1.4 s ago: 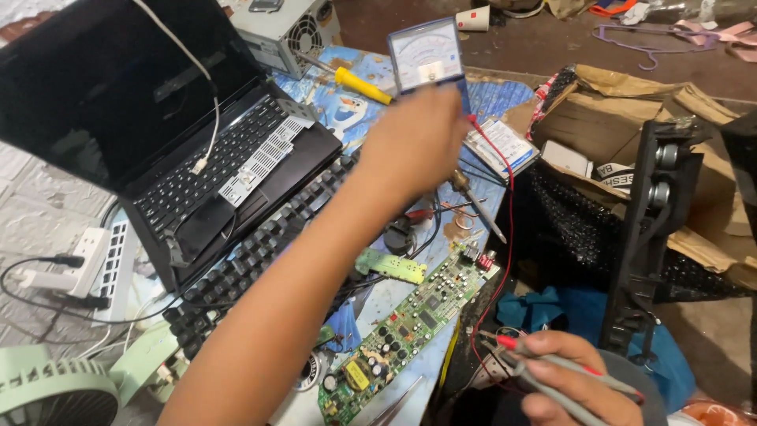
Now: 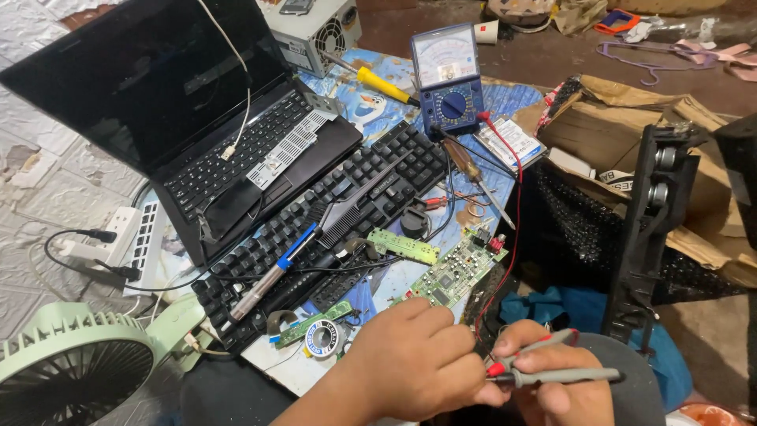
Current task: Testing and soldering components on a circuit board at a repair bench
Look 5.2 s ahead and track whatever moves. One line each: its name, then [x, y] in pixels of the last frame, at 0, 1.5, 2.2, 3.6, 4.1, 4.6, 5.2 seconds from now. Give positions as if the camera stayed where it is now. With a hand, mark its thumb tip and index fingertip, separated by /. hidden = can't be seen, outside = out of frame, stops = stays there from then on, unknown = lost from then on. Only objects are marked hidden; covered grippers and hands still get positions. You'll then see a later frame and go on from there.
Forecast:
pair of grey multimeter test probes: [544, 363] [541, 382] [541, 383] [541, 391] [542, 392] [543, 393] [555, 382]
small yellow box capacitor: hidden [454, 346] [458, 347] [455, 354] [459, 356] [460, 360] [393, 344]
left hand: [507, 393]/[458, 373] [465, 362]/[456, 316] [468, 364]/[460, 315] [442, 344]/[459, 322] [446, 347]/[463, 325] [448, 352]/[465, 326] [389, 353]/[404, 320]
right hand: [551, 387]/[522, 361] [500, 395]/[502, 370] [496, 386]/[498, 366] [495, 405]/[502, 383] [494, 403]/[501, 381] [497, 399]/[501, 383] [519, 386]/[523, 362]

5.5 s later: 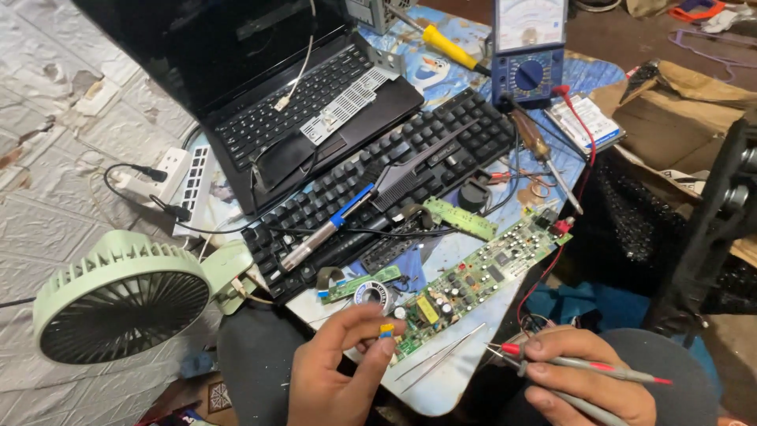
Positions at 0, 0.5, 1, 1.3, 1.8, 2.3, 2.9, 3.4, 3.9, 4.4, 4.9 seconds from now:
pair of grey multimeter test probes: [570, 381] [532, 382] [536, 385] [545, 369] [553, 350] [515, 357] [488, 363] [491, 364] [493, 364] [501, 366] [503, 369]
small yellow box capacitor: [387, 329] [362, 359] [364, 355] [363, 360] [377, 358] [387, 367] [428, 373] [433, 373] [428, 373] [438, 373] [437, 373]
left hand: [387, 335]/[389, 312] [359, 356]/[371, 344] [366, 358]/[369, 347] [364, 361]/[366, 352] [377, 360]/[380, 349] [389, 371]/[388, 352] [412, 371]/[421, 353] [416, 369]/[428, 354] [416, 377]/[420, 357] [414, 371]/[421, 365] [415, 370]/[423, 361]
right hand: [532, 386]/[535, 358] [494, 395]/[484, 368] [536, 384]/[507, 360] [532, 369]/[508, 348] [516, 359]/[498, 330] [468, 380]/[472, 371] [443, 384]/[445, 350] [447, 382]/[446, 356] [446, 384]/[447, 358] [453, 386]/[457, 356] [448, 386]/[455, 362]

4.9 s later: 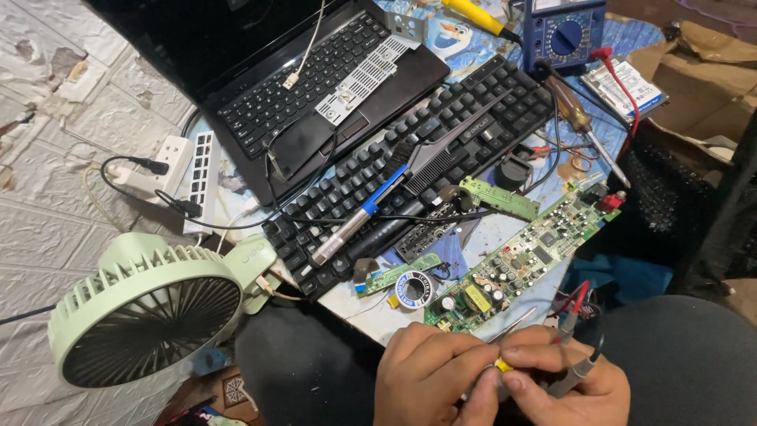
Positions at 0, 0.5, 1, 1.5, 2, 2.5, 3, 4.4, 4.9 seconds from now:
pair of grey multimeter test probes: [569, 355] [556, 353] [542, 374] [545, 370] [553, 368] [563, 368] [573, 363] [560, 352] [557, 350]
small yellow box capacitor: [504, 364] [499, 357] [498, 371] [498, 384] [507, 390] [501, 388] [509, 370] [505, 363] [507, 364]
left hand: [491, 365]/[497, 355] [487, 357]/[488, 359] [486, 383]/[477, 390] [483, 379]/[471, 398] [492, 394]/[482, 396] [481, 371]/[474, 392] [493, 377]/[489, 384] [495, 382]/[500, 362] [485, 374]/[502, 358]
right hand: [509, 375]/[513, 350] [507, 366]/[506, 330] [507, 386]/[485, 346] [511, 385]/[489, 344] [524, 389]/[503, 342] [506, 387]/[499, 363] [507, 378]/[508, 346] [508, 368]/[502, 351] [513, 366]/[496, 351]

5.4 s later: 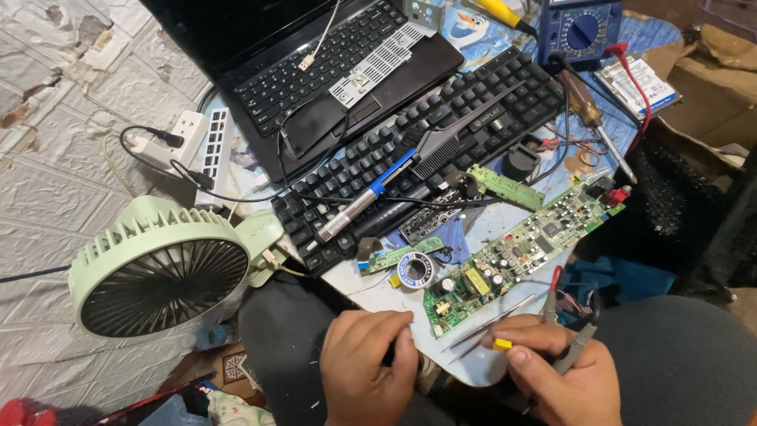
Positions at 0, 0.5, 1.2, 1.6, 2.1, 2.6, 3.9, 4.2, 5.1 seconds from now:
pair of grey multimeter test probes: [564, 337] [576, 331] [542, 334] [550, 332] [550, 333] [608, 322] hidden hidden hidden
small yellow box capacitor: [503, 344] [515, 333] [471, 336] [474, 335] [475, 334] [433, 317] [435, 311] [427, 314] [452, 324]
left hand: [409, 329]/[412, 315] [421, 327]/[420, 314] [463, 343]/[469, 325] [467, 342]/[468, 321] [469, 337]/[469, 337] [428, 321]/[435, 310] [430, 318]/[436, 298] [424, 320]/[423, 300] [451, 332]/[441, 308]
right hand: [514, 346]/[499, 335] [524, 342]/[524, 316] [484, 343]/[491, 311] [488, 341]/[495, 313] [495, 339]/[496, 318] [560, 316]/[565, 331] [573, 297]/[570, 283] [511, 317]/[503, 264] [461, 331]/[452, 317]

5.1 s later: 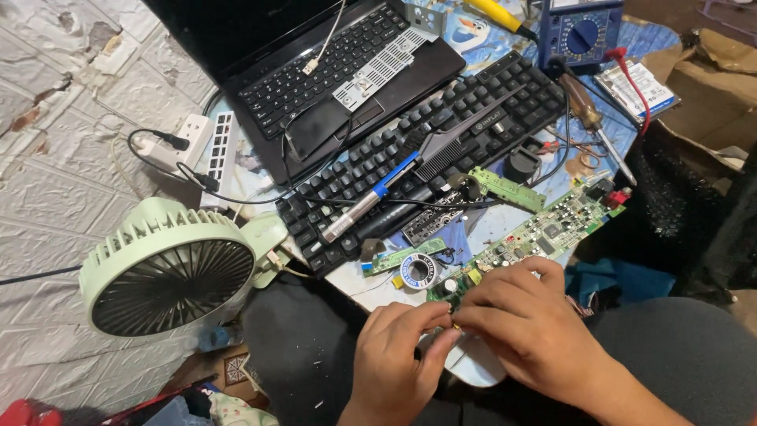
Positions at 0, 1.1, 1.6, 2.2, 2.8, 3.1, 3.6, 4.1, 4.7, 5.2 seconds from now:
small yellow box capacitor: [455, 324] [462, 316] [468, 313] [460, 321] [454, 322] [456, 320] [456, 318] [454, 315] stops
left hand: [454, 332]/[444, 308] [451, 335]/[436, 298] [462, 336]/[437, 285] [460, 325]/[440, 292] [449, 327]/[435, 318] [450, 328]/[436, 319] [456, 326]/[436, 319] [465, 330]/[440, 315] [468, 333]/[447, 315] [467, 331]/[446, 312]
right hand: [464, 330]/[455, 317] [468, 312]/[465, 315] [478, 304]/[470, 310] [472, 325]/[460, 313] [466, 334]/[456, 319] [465, 334]/[457, 324] [464, 322]/[465, 318] [482, 327]/[457, 316] [482, 319]/[462, 310] [479, 319]/[461, 311]

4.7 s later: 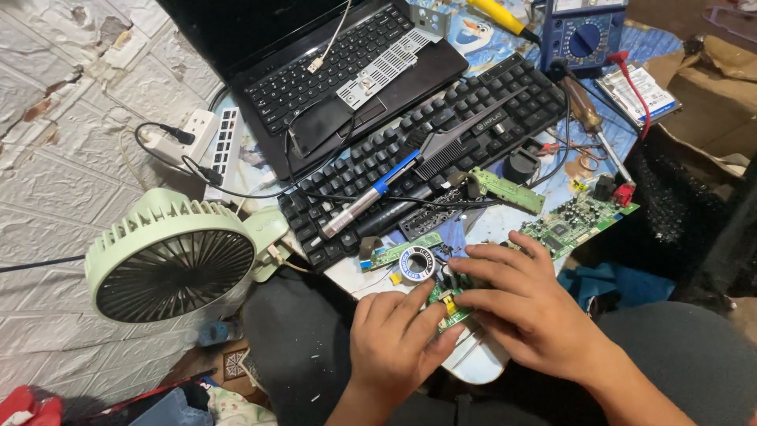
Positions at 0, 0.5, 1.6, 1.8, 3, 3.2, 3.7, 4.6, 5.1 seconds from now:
long green circuit board: [530, 253] [528, 253] [521, 240] [520, 240] [515, 241] [516, 243] [522, 240] stops
left hand: [461, 327]/[441, 310] [460, 325]/[440, 307] [447, 320]/[447, 301] [445, 321]/[445, 302] [443, 313]/[442, 295] [447, 317]/[445, 298] [457, 324]/[451, 302] [452, 314]/[447, 298] [456, 313]/[449, 297]
right hand: [476, 315]/[456, 306] [473, 315]/[455, 306] [474, 297]/[465, 290] [470, 298]/[463, 287] [507, 276]/[511, 252] [508, 280]/[513, 255] [513, 277]/[518, 254] [521, 299]/[532, 294] [570, 275]/[574, 268]

